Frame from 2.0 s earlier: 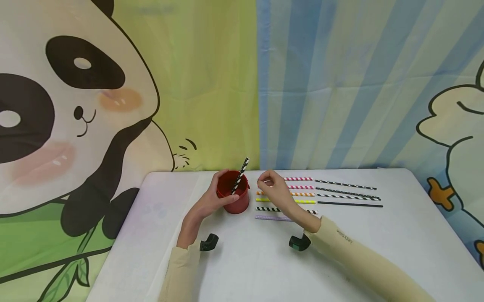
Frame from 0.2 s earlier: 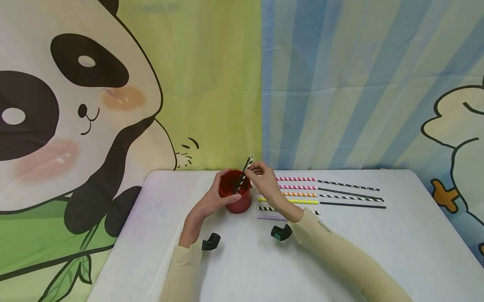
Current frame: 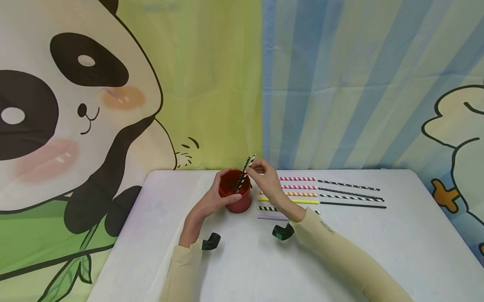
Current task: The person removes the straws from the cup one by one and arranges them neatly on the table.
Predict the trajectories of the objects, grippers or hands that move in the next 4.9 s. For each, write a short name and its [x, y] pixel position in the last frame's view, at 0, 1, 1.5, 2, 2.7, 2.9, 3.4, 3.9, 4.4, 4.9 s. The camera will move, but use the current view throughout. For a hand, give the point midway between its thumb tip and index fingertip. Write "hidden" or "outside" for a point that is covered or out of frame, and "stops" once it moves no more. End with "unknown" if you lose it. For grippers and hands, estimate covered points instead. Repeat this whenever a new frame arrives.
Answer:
black and white striped straw: [245, 174] [258, 167] [266, 163] [279, 162] [283, 185] [285, 194] [297, 201] [305, 205] [319, 206] [332, 210]
right hand: [246, 169] [262, 160] [270, 157] [282, 152] [279, 188] [278, 196] [281, 204] [288, 207] [301, 208] [315, 210]

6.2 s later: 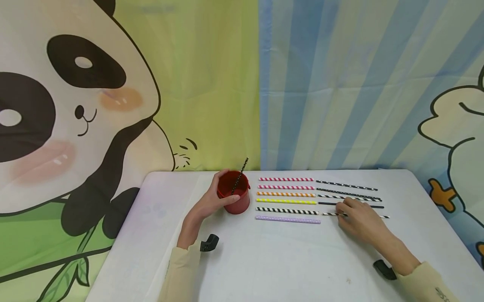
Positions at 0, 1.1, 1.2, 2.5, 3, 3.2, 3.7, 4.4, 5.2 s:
right hand: [339, 216] [337, 214] [336, 213] [298, 201] [277, 196] [273, 192] [255, 182] [241, 173] [241, 170]

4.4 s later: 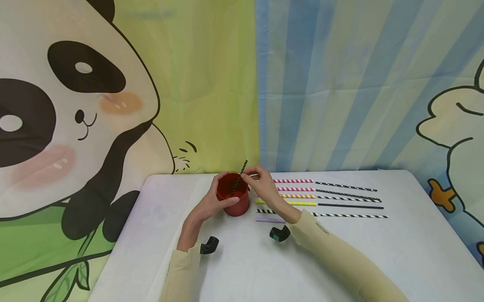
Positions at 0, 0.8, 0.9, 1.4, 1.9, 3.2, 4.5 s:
black straw with fine white pattern: [239, 179] [240, 177] [241, 175] [244, 170] [253, 162] [315, 185] [349, 219]
right hand: [240, 175] [240, 172] [241, 171] [248, 162] [261, 154] [321, 182] [330, 218]

